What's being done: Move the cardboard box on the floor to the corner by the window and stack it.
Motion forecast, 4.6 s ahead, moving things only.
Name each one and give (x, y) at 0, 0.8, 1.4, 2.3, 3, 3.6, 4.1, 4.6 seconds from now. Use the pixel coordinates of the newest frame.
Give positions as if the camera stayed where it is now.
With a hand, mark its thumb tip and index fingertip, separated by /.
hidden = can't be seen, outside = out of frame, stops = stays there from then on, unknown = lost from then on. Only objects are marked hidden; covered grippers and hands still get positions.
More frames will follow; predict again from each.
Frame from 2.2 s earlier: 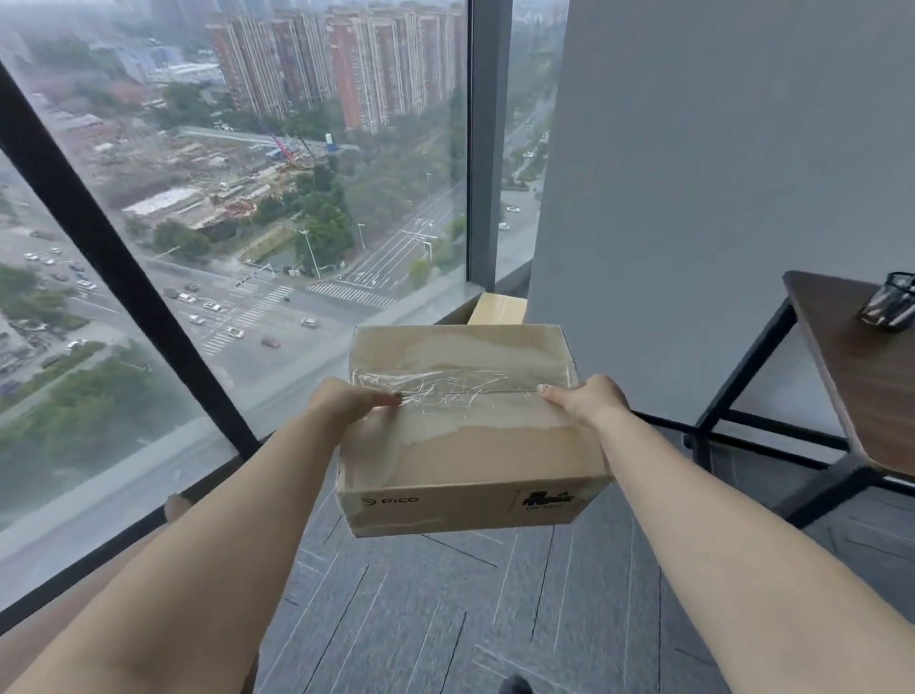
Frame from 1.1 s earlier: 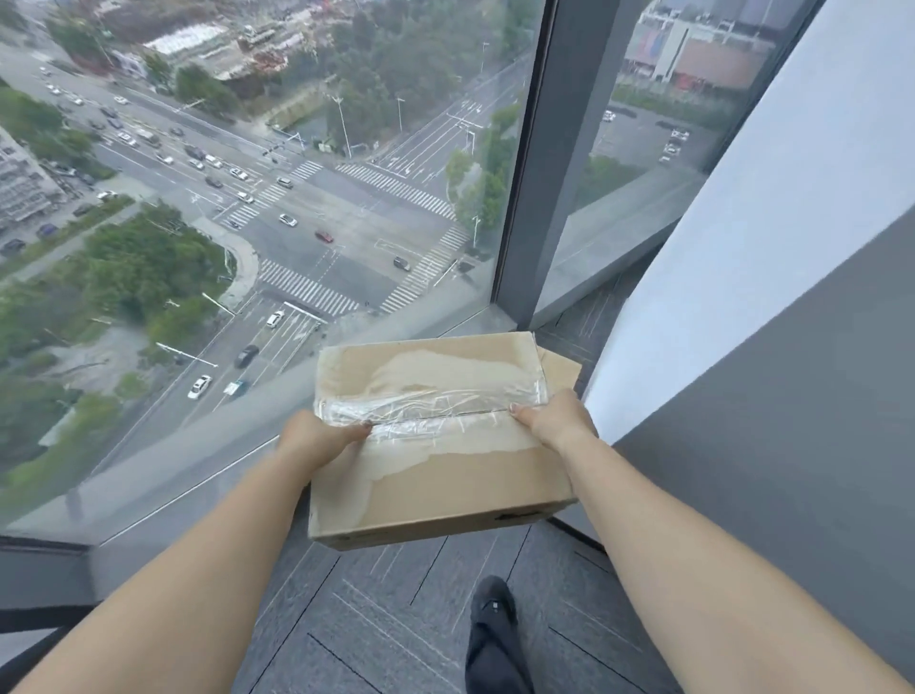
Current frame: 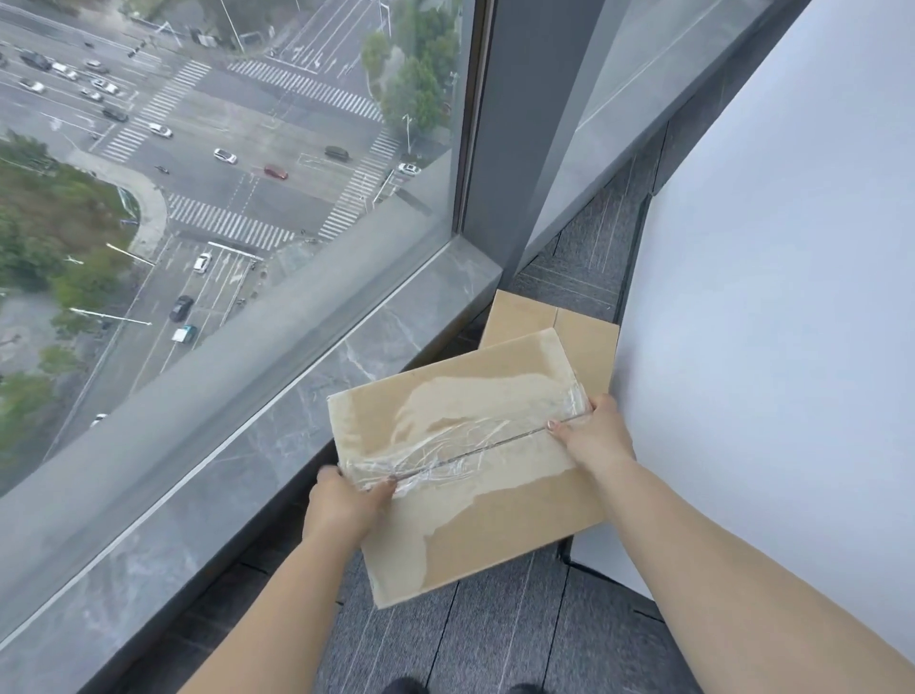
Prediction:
cardboard box with wrinkled tape and torn patches: (469, 458) (576, 404) (578, 389) (532, 397) (532, 397) hidden hidden hidden
left hand: (393, 479)/(347, 481) (493, 470)/(446, 465) (487, 465)/(479, 455) (455, 412)/(438, 412) unknown
right hand: (546, 421)/(580, 407) (582, 418)/(637, 375) (578, 410)/(631, 364) (564, 382)/(593, 354) unknown

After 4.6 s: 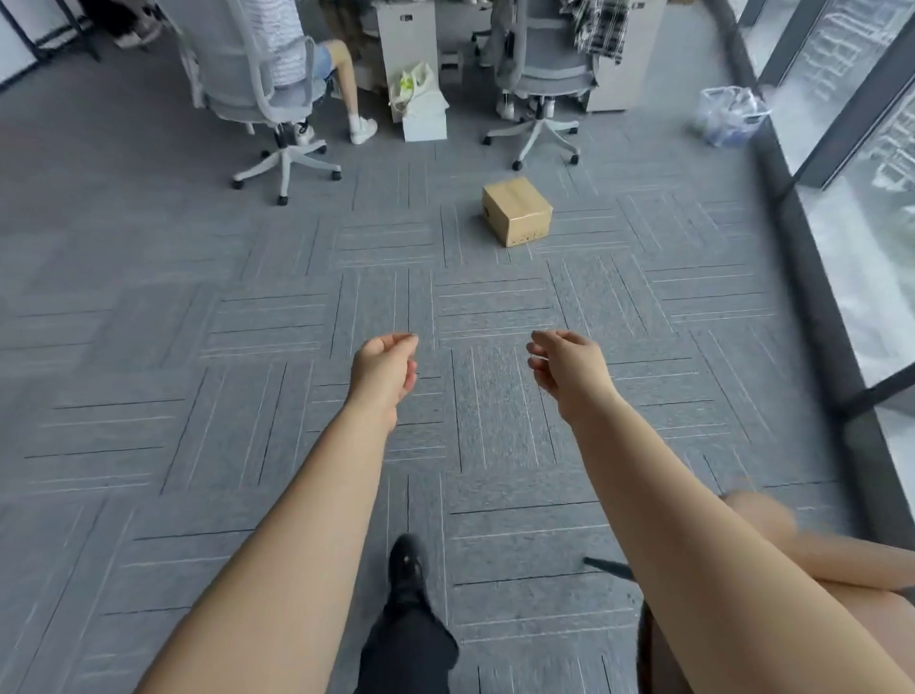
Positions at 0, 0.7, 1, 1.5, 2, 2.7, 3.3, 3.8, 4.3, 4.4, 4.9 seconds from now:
plain brown cardboard box: (516, 210) (516, 210) (516, 210) (516, 210) (516, 210) (517, 207) (569, 100) (590, 52) (548, 123) (539, 141) (520, 343)
left hand: (414, 340)/(413, 339) (444, 115)/(436, 122) (453, 81)/(436, 85) (482, 86)/(472, 88) (505, 130)/(499, 131) (517, 186)/(514, 190) (575, 71)/(574, 80) (607, 10)/(619, 29) (588, 59)/(611, 103) (586, 66)/(614, 123) (603, 261)/(633, 312)
right hand: (534, 337)/(537, 340) (513, 130)/(512, 133) (514, 95)/(523, 111) (523, 108)/(530, 133) (531, 158)/(541, 178) (534, 200)/(538, 217) (584, 92)/(588, 108) (580, 44)/(584, 61) (516, 85)/(505, 130) (501, 98)/(484, 151) (428, 315)/(381, 372)

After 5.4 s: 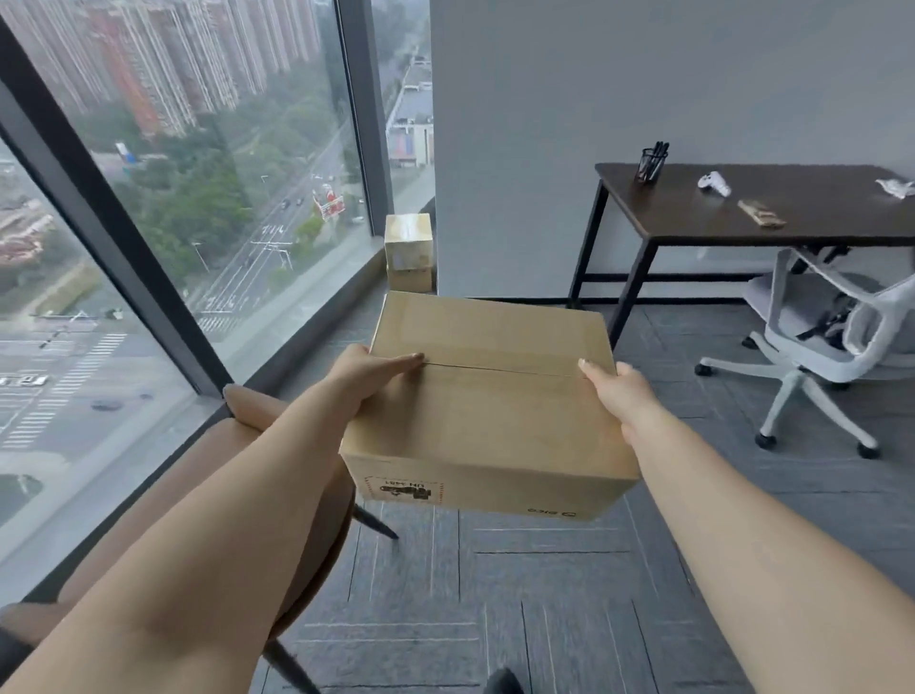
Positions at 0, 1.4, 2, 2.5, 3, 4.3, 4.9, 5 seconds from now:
plain brown cardboard box: (489, 401) (395, 164) (377, 184) (388, 216) (386, 215) (403, 204) stops
left hand: (429, 351)/(399, 367) (368, 154)/(353, 166) (356, 177)/(346, 186) (366, 212)/(357, 220) (371, 216)/(362, 226) (386, 208)/(377, 212) stops
right hand: (579, 351)/(607, 357) (418, 143)/(423, 154) (397, 170)/(404, 178) (405, 203)/(413, 211) (401, 198)/(410, 199) (413, 197)/(428, 194) stops

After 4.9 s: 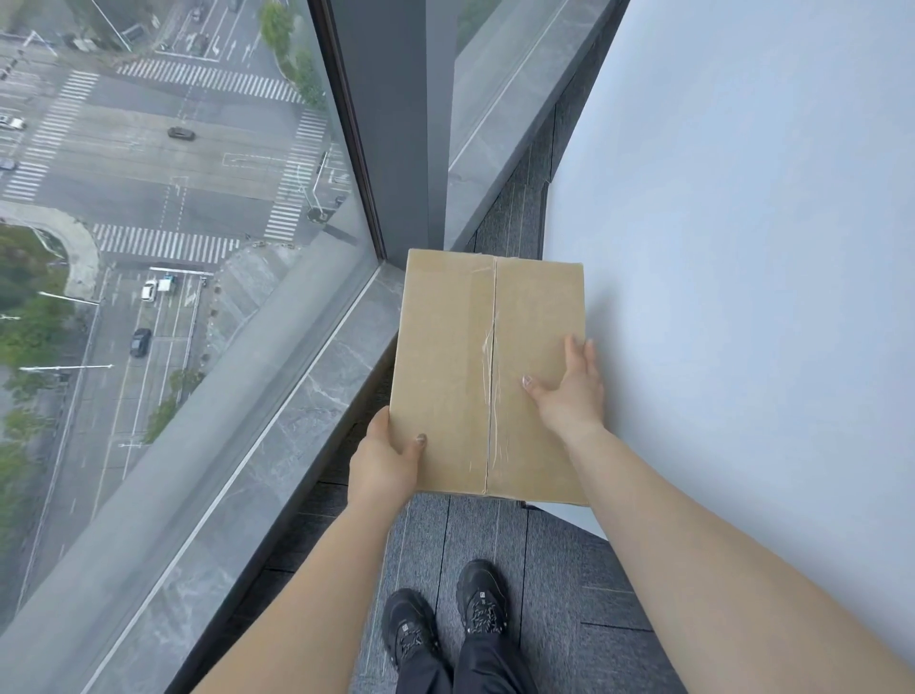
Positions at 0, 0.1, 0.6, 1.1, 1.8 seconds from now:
plain brown cardboard box: (489, 375) (490, 375) (490, 358) (493, 347) (493, 350)
left hand: (419, 432)/(384, 405) (418, 432)/(384, 404) (418, 413)/(388, 385) (417, 400)/(385, 372) (425, 421)/(384, 391)
right hand: (529, 374)/(574, 334) (530, 374)/(574, 334) (534, 369)/(582, 327) (539, 360)/(584, 318) (540, 354)/(584, 320)

